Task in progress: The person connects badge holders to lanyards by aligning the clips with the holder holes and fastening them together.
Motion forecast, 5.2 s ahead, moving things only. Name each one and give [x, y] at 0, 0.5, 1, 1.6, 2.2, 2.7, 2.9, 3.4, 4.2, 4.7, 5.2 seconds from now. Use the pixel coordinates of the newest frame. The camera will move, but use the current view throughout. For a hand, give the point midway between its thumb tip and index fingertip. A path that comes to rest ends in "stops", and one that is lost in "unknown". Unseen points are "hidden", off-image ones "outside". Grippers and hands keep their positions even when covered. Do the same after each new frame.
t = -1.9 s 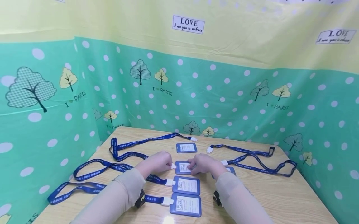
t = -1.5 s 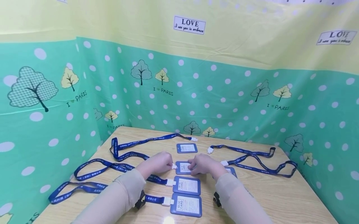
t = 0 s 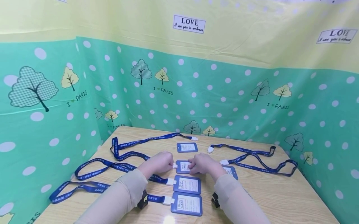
left hand: [170, 170] [171, 170] [171, 170] [171, 170] [171, 170] [172, 170] [172, 170] [172, 170] [172, 170] [179, 157] [179, 138]
right hand: [187, 173] [186, 173] [186, 173] [186, 173] [186, 173] [186, 173] [186, 173] [185, 173] [185, 173] [188, 153] [196, 136]

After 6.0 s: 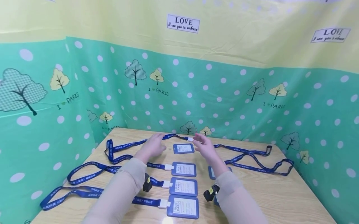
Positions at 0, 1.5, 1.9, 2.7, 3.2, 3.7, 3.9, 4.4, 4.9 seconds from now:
blue lanyard with white clip: [137, 143] [124, 146] [117, 149] [123, 150] [121, 151] [114, 148] [114, 149] [118, 151] [118, 151]
left hand: [163, 140] [139, 149] [133, 151] [158, 148] [152, 149] [138, 153] [143, 148] [156, 147] [156, 152]
right hand: [192, 138] [189, 147] [188, 147] [191, 145] [190, 146] [189, 147] [190, 146] [190, 145] [184, 151]

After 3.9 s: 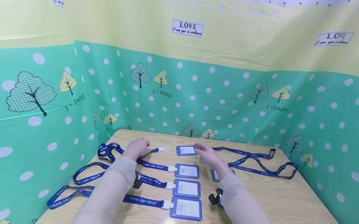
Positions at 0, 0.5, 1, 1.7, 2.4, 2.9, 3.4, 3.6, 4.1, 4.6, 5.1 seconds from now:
left hand: [146, 149] [159, 149] [159, 153] [157, 157] [161, 159] stops
right hand: [193, 147] [193, 146] [187, 152] [176, 154] [181, 144] [187, 137] [189, 140] [189, 144] [190, 153] [190, 155] [192, 157]

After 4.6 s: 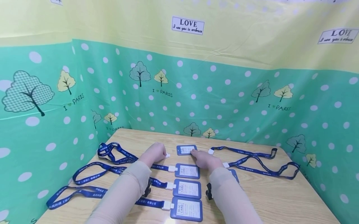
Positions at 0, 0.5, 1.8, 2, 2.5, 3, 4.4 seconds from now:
blue badge holder: [187, 150] [190, 151] [191, 156] stops

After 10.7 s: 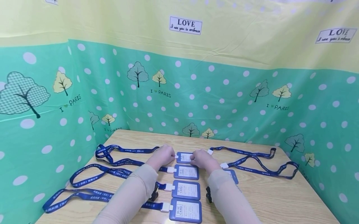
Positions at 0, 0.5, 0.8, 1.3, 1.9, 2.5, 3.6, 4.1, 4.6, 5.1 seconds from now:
left hand: [172, 160] [172, 160] [172, 160] [172, 159] [170, 159] [171, 156] [189, 144] [201, 154] [211, 168] [223, 181]
right hand: [188, 163] [187, 163] [187, 164] [188, 165] [186, 163] [189, 156] [208, 138] [218, 141] [228, 148] [237, 156]

